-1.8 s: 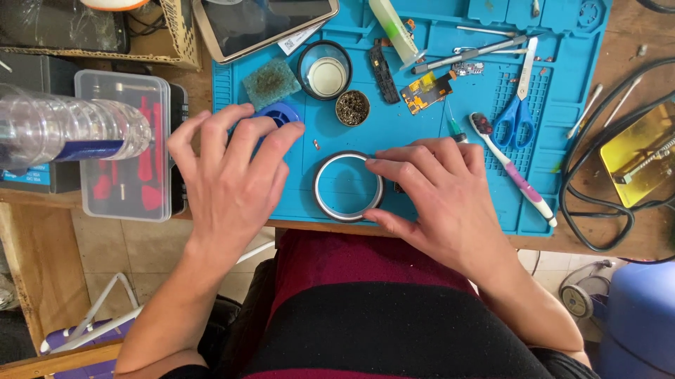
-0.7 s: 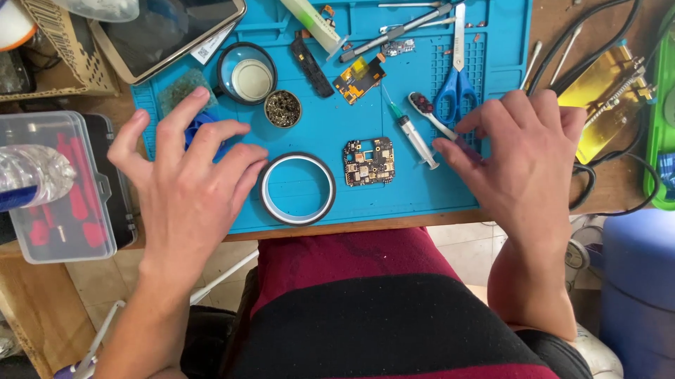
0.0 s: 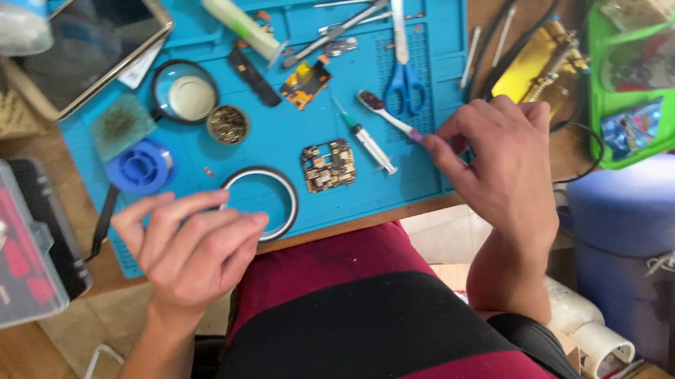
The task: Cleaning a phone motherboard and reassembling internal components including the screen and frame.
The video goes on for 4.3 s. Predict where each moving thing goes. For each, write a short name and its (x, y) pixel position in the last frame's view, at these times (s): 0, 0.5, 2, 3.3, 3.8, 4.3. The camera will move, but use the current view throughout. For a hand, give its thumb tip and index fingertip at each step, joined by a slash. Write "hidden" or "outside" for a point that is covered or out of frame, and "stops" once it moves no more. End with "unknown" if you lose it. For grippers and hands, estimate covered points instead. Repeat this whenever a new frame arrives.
black tweezers: (103, 221) (103, 221) (103, 221) (223, 253) (292, 163) (262, 216)
left hand: (257, 227)/(261, 225) (325, 283)/(319, 252) (353, 291)/(360, 236) (216, 252)/(225, 232) (198, 235)/(201, 235) (231, 234)/(221, 196)
right hand: (422, 138)/(446, 149) (427, 160)/(447, 161) (375, 253)/(419, 237) (294, 259)/(299, 224) (300, 187)/(294, 158) (234, 241)/(241, 221)

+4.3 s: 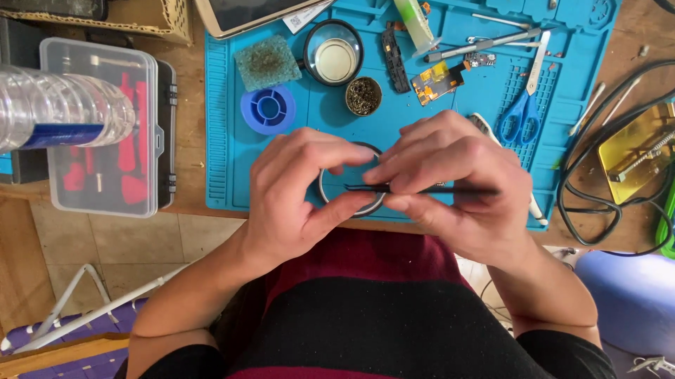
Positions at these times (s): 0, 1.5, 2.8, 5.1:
black tweezers: (422, 189) (364, 125) (572, 138) (526, 277)
left hand: (372, 197)/(366, 158) (317, 200)/(327, 190) (466, 247)/(470, 243) (511, 272)/(504, 258)
right hand: (392, 204)/(405, 187) (371, 129)/(383, 121) (567, 139)/(585, 148) unknown

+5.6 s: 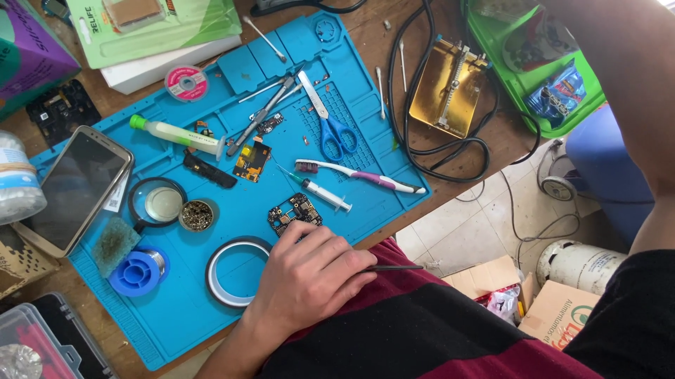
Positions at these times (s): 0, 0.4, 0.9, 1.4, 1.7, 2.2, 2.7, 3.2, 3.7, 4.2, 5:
black tweezers: (386, 267) (387, 274) (354, 262) (361, 190) (417, 130) (372, 138) (334, 145) stops
grey craft knife: (259, 117) (259, 117) (259, 117) (259, 117) (259, 117) (280, 95) (253, 172) (289, 148) (281, 174) (244, 200) (245, 196)
roll of dark tape: (241, 272) (241, 272) (241, 272) (241, 272) (241, 272) (241, 272) (241, 272) (241, 272) (235, 280) (215, 297) (224, 284)
left hand: (377, 268)/(369, 259) (377, 276)/(371, 264) (356, 272)/(322, 277) (344, 198)/(316, 200) (304, 138)/(285, 122) (266, 107)/(255, 105) (260, 180)/(263, 172) (252, 255)/(215, 211) (269, 290)/(230, 261) (253, 312)/(192, 276) (135, 263)/(89, 250)

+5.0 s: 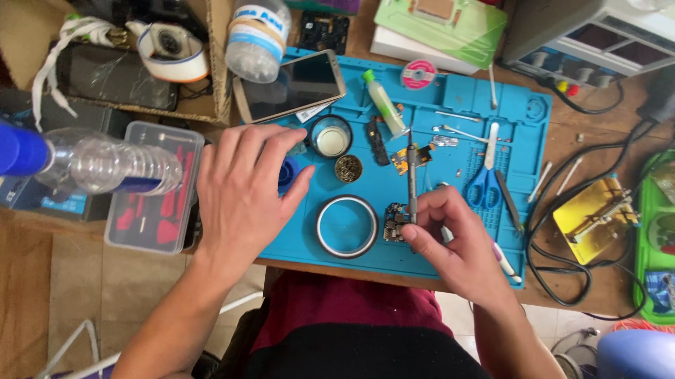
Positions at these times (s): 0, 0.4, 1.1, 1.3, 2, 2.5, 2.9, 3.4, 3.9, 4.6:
grey craft knife: (411, 179) (488, 187) (469, 184) (471, 181) (499, 165) (554, 175) (557, 179) (569, 185) (578, 188) (567, 188)
black magnifying glass: (330, 137) (330, 137) (340, 130) (339, 120) (433, 203) (491, 213) (481, 208) (494, 209) (495, 214) (484, 212)
round tin lid: (331, 141) (331, 141) (331, 141) (331, 141) (331, 141) (331, 141) (336, 149) (356, 176) (350, 168) (351, 170)
left hand: (307, 166)/(299, 135) (310, 173)/(337, 142) (317, 142)/(330, 117) (316, 124)/(324, 113) (428, 228)/(430, 229) (369, 166)/(367, 135) (329, 161)/(343, 133) (357, 188)/(350, 167) (356, 184)/(346, 168) (355, 189)/(366, 153)
right hand: (404, 230)/(416, 222) (447, 235)/(449, 224) (454, 228)/(460, 223) (455, 227)/(459, 222) (470, 201)/(450, 194) (511, 200)/(492, 209) (510, 203)/(499, 203) (522, 205)/(502, 213) (524, 210)/(502, 216) (515, 206)/(490, 207)

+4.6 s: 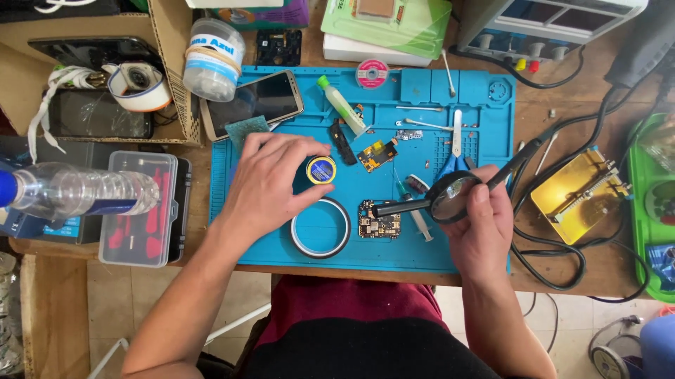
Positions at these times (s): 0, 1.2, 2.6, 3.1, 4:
grey craft knife: (517, 161) (531, 165) (450, 185) (280, 151) (292, 129)
black magnifying glass: (455, 197) (463, 198) (414, 205) (294, 179) (254, 183)
round tin lid: (321, 169) (323, 166) (310, 135) stops
small tin of brass wool: (321, 174) (322, 170) (311, 139) stops
blue solder spool: (233, 174) (233, 174) (231, 222) (220, 228) (212, 213)
left hand: (327, 187)/(331, 151) (336, 184)/(322, 152) (245, 236)/(233, 193) (241, 241)/(208, 205) (264, 234)/(251, 220)
right hand: (483, 187)/(461, 191) (490, 194)/(468, 192) (420, 201)/(418, 198) (282, 171)/(294, 175) (299, 170)/(300, 194)

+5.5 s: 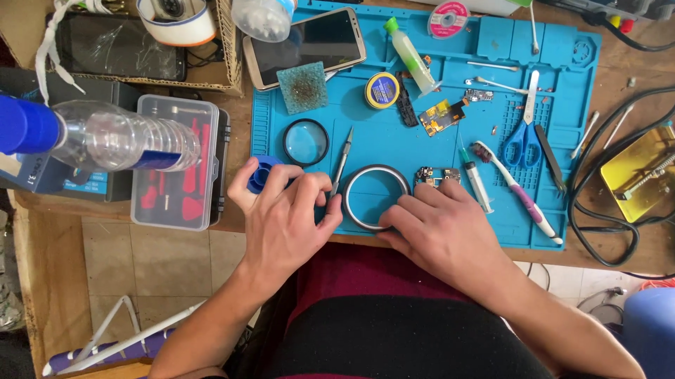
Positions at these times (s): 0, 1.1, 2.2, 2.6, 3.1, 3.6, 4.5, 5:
phone screen and frame: (305, 47) (296, 48) (309, 29) (346, 6) (464, 183) (489, 179) (449, 158) (366, 156)
phone back cover: hidden hidden (310, 39) (343, 24) (448, 204) (466, 185) (393, 189) (300, 195)
left hand: (329, 192)/(325, 193) (347, 192)/(338, 199) (341, 191)/(338, 200) (348, 197)/(342, 204) (492, 226)/(460, 126) (503, 220)/(487, 139) (373, 190)/(409, 176) (273, 203)/(307, 163)
right hand: (376, 231)/(391, 224) (348, 73)/(328, 0) (346, 23)/(358, 16) (393, 18)/outside (495, 252)/(504, 214) (529, 229)/(510, 195) (486, 193)/(483, 137) (441, 209)/(462, 157)

